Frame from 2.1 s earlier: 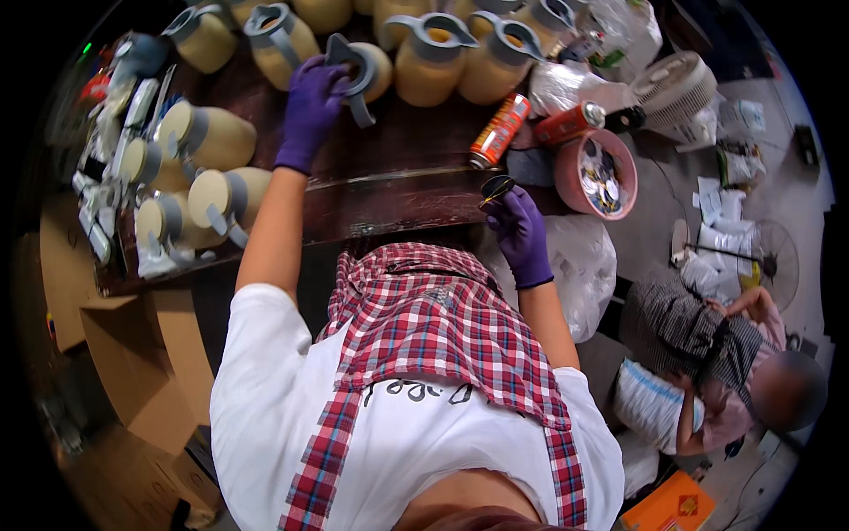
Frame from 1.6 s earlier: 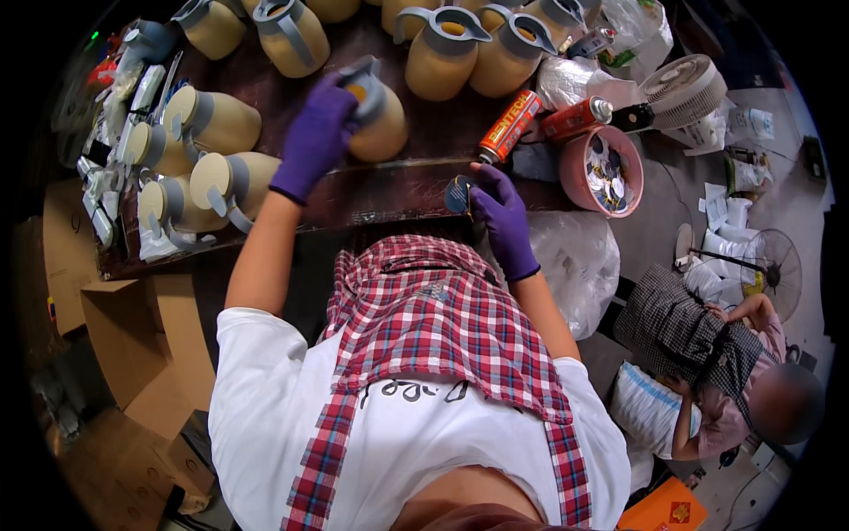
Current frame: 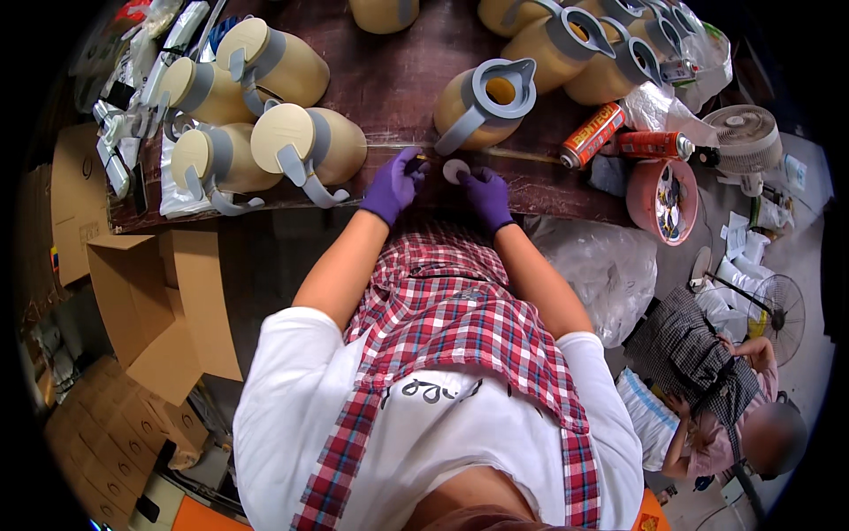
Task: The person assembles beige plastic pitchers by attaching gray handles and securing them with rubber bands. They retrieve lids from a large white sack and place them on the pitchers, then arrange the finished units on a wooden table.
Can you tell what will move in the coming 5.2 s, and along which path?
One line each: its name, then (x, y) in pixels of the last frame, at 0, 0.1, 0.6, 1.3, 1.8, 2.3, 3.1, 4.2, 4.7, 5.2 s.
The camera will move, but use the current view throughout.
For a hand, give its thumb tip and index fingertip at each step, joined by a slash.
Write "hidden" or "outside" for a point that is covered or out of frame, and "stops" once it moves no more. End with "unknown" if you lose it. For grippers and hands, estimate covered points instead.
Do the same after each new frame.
beige pitcher with gray handle: (480, 106) (480, 106) (472, 99) (480, 107) (490, 108) (496, 113) (487, 114) (468, 97) stops
round hang tag with gold elastic: (455, 171) (471, 153) (464, 140) (471, 135) (476, 136) (488, 138) (475, 147) hidden hidden hidden
large clear plastic bag: (600, 276) (600, 276) (600, 276) (600, 276) (600, 276) (600, 276) (600, 276) (600, 276) (602, 277) (581, 269)
left hand: (410, 152)/(416, 151) (418, 124)/(426, 123) (413, 121)/(428, 118) (435, 124)/(429, 119) (464, 133)/(471, 116) (478, 125)/(479, 105) (459, 136)/(481, 129) (361, 103)/(344, 86) (577, 262)/(568, 233) (578, 241)/(580, 236)
right hand: (463, 173)/(467, 175) (473, 162)/(478, 164) (469, 139)/(478, 129) (473, 130)/(482, 119) (480, 130)/(488, 118) (499, 151)/(497, 123) (495, 145)/(492, 103) (560, 275)/(563, 270) (620, 262)/(616, 260) (560, 244)/(564, 250)

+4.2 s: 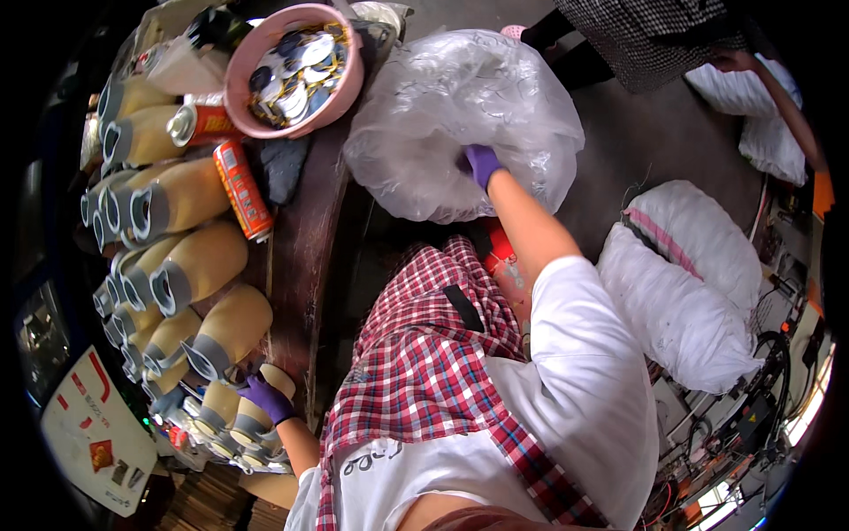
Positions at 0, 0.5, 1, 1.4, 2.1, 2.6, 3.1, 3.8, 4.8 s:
beige pitcher with gray handle: (229, 332) (229, 332) (229, 332) (229, 332) (229, 332) (257, 337) (254, 320) (260, 346) (254, 363)
round hang tag with gold elastic: hidden hidden hidden hidden hidden hidden (251, 335) (246, 357) hidden
cream pitcher lid with gray lever: hidden hidden hidden hidden (210, 422) (229, 399) (224, 346) (237, 392) (236, 417)
large clear plastic bag: (462, 126) (464, 128) (460, 139) (465, 131) (460, 102) stops
left hand: (249, 372)/(240, 376) (411, 194)/(385, 183) (380, 195)/(377, 185) (371, 181)/(368, 172) (305, 348)/(285, 365) (266, 340)/(247, 343) (274, 327)/(248, 346) (277, 342)/(248, 349) (273, 343)/(247, 354)
right hand: (461, 168)/(460, 158) (456, 86)/(460, 84) (432, 147)/(446, 137) (461, 147)/(477, 136) (241, 368)/(209, 348) (216, 372)/(198, 372) (205, 330)/(192, 319) (215, 360)/(202, 370) (228, 376)/(215, 381)

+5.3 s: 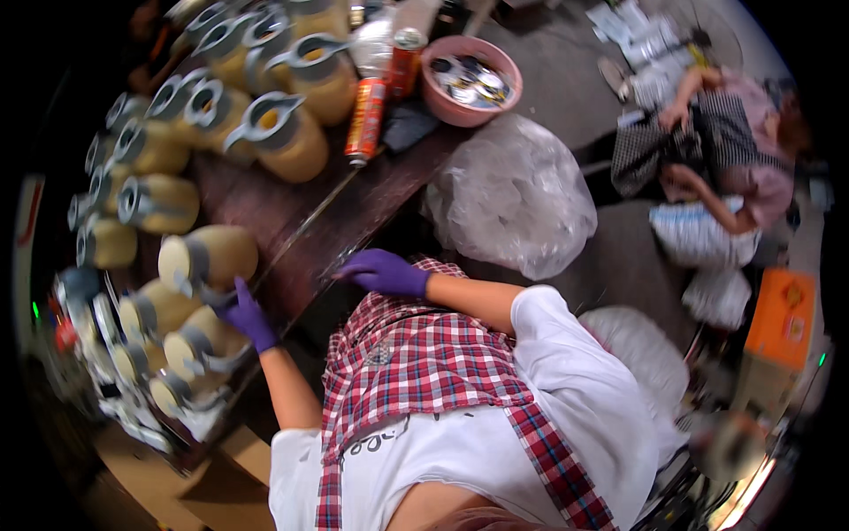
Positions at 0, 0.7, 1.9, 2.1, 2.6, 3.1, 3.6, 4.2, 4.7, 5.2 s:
beige pitcher with gray handle: (287, 138) (287, 138) (287, 138) (287, 138) (287, 138) (303, 150) (299, 240) (300, 250) (307, 253) (326, 239)
cream pitcher lid with gray lever: hidden hidden (612, 252) (633, 317) (582, 245) (395, 147) (290, 216) (285, 231) (299, 240) (332, 214)
large clear plastic bag: (512, 195) (509, 184) (594, 193) (635, 215) (647, 289) hidden hidden hidden hidden hidden
left hand: (239, 280)/(229, 279) (456, 207)/(446, 198) (535, 211)/(545, 207) (609, 262)/(608, 264) (472, 173)/(463, 149) (286, 167)/(270, 150) (298, 230)/(280, 211) (305, 226)/(292, 205) (308, 228)/(300, 204) (330, 240)/(322, 231)
right hand: (355, 278)/(339, 274) (532, 146)/(523, 146) (621, 266)/(617, 259) (648, 319)/(643, 303) (602, 228)/(581, 216) (421, 115)/(384, 105) (299, 227)/(261, 208) (303, 241)/(262, 238) (320, 242)/(269, 260) (316, 220)/(287, 190)

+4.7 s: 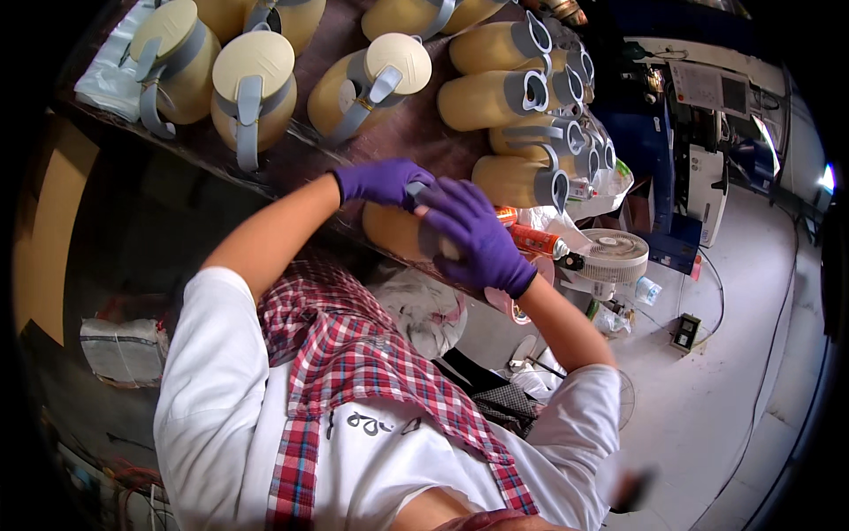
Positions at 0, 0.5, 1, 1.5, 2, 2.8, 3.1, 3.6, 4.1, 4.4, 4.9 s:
beige pitcher with gray handle: (409, 227) (422, 241) (413, 239) (413, 232) (408, 232) (386, 237) (375, 245) (408, 242) (445, 215) (439, 192) (445, 188)
cream pitcher lid with gray lever: (451, 236) (463, 255) (458, 251) (447, 243) (442, 242) (423, 256) (416, 262) (458, 259) (508, 228) (483, 194) (490, 188)
left hand: (418, 212)/(437, 197) (408, 236)/(416, 227) (399, 248)/(413, 226) (397, 245)/(409, 191) (402, 264)/(430, 205) (391, 222)/(429, 211) (400, 224)/(431, 220) (409, 227)/(431, 202) (407, 233)/(404, 191) (403, 215)/(397, 171) (357, 244)/(348, 214)
right hand: (442, 251)/(425, 204) (451, 235)/(476, 202) (438, 238)/(477, 205) (438, 259)/(434, 220) (437, 261)/(431, 219) (423, 278)/(404, 235) (415, 292)/(384, 260) (446, 264)/(435, 233) (466, 185)/(484, 164) (507, 250)/(519, 235) (517, 297)/(523, 287)

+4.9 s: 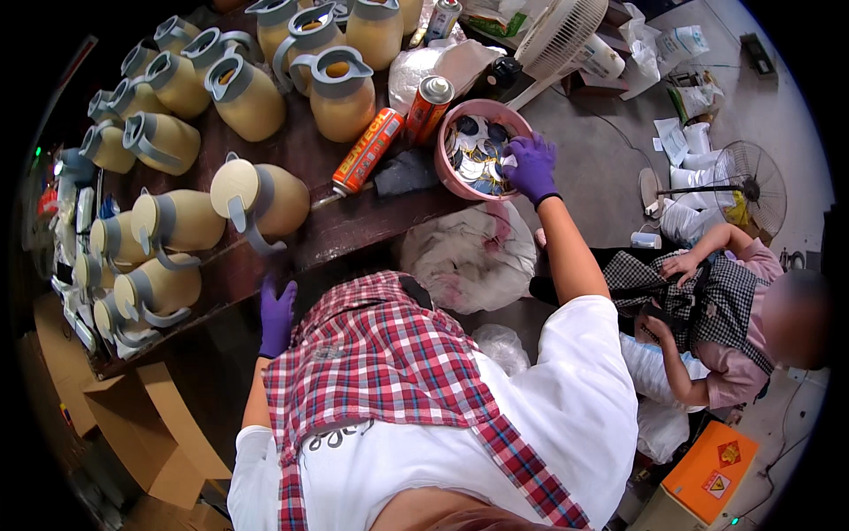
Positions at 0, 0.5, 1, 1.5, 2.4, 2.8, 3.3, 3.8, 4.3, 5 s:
beige pitcher with gray handle: (265, 199) (265, 199) (265, 199) (265, 199) (242, 209) (240, 214) (257, 206) (191, 211) (188, 227) (188, 227)
round hang tag with gold elastic: (508, 163) (520, 147) (313, 262) (307, 209) (243, 250) (222, 255) hidden hidden hidden hidden
cream pitcher lid with gray lever: (235, 187) (235, 187) (235, 187) (235, 187) (230, 188) (230, 192) (258, 183) (175, 196) (148, 218) (148, 218)
left hand: (293, 283)/(276, 268) (297, 292)/(297, 272) (290, 282)/(312, 245) (232, 234)/(240, 221) (246, 257)/(244, 235) (209, 260)/(215, 235) (215, 266)/(210, 249) (218, 321)/(209, 315) (268, 310)/(268, 297) (399, 284)/(400, 269)
right hand: (508, 168)/(504, 152) (517, 151)/(517, 145) (329, 261)/(319, 249) (322, 204)/(313, 194) (255, 219)/(231, 213) (249, 220)/(231, 217) (291, 227)/(286, 182) (215, 229)/(215, 183) (301, 278)/(295, 263) (460, 323)/(457, 317)

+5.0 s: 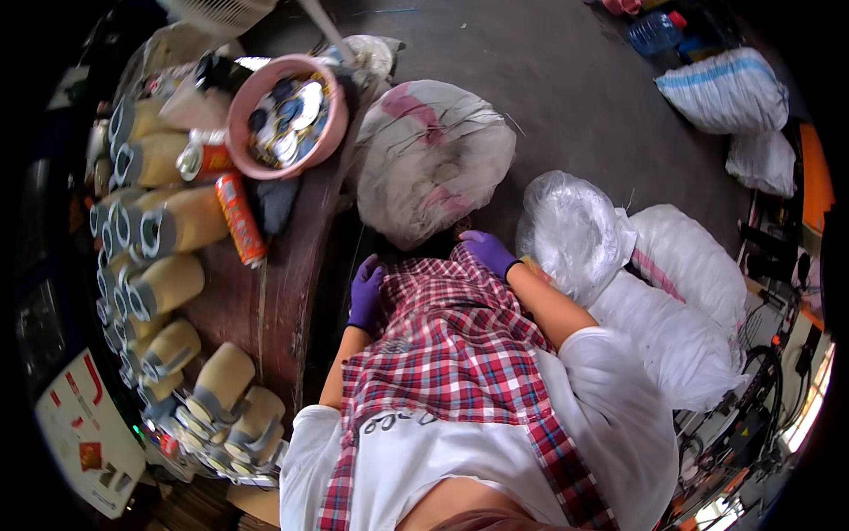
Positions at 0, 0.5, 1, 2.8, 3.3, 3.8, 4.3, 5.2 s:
large clear plastic bag: (574, 232) (574, 232) (574, 232) (606, 119) (562, 7) stops
white woven sack with pink stripe: (432, 162) (429, 150) (459, 146) (444, 166) (445, 165) (478, 139) (552, 155) (688, 200)
left hand: (379, 270)/(372, 255) (388, 224)/(359, 229) (398, 233)/(395, 231) (386, 219)/(379, 211) (391, 239)/(389, 229) (420, 192)/(430, 183) (497, 125)/(508, 127) (678, 176)/(676, 172)
right hand: (466, 244)/(461, 238) (472, 196)/(494, 185) (457, 168)/(455, 167) (655, 48)/(651, 44) (514, 145)/(528, 121) (520, 135)/(519, 135) (576, 171)/(573, 169) (663, 248)/(659, 250)

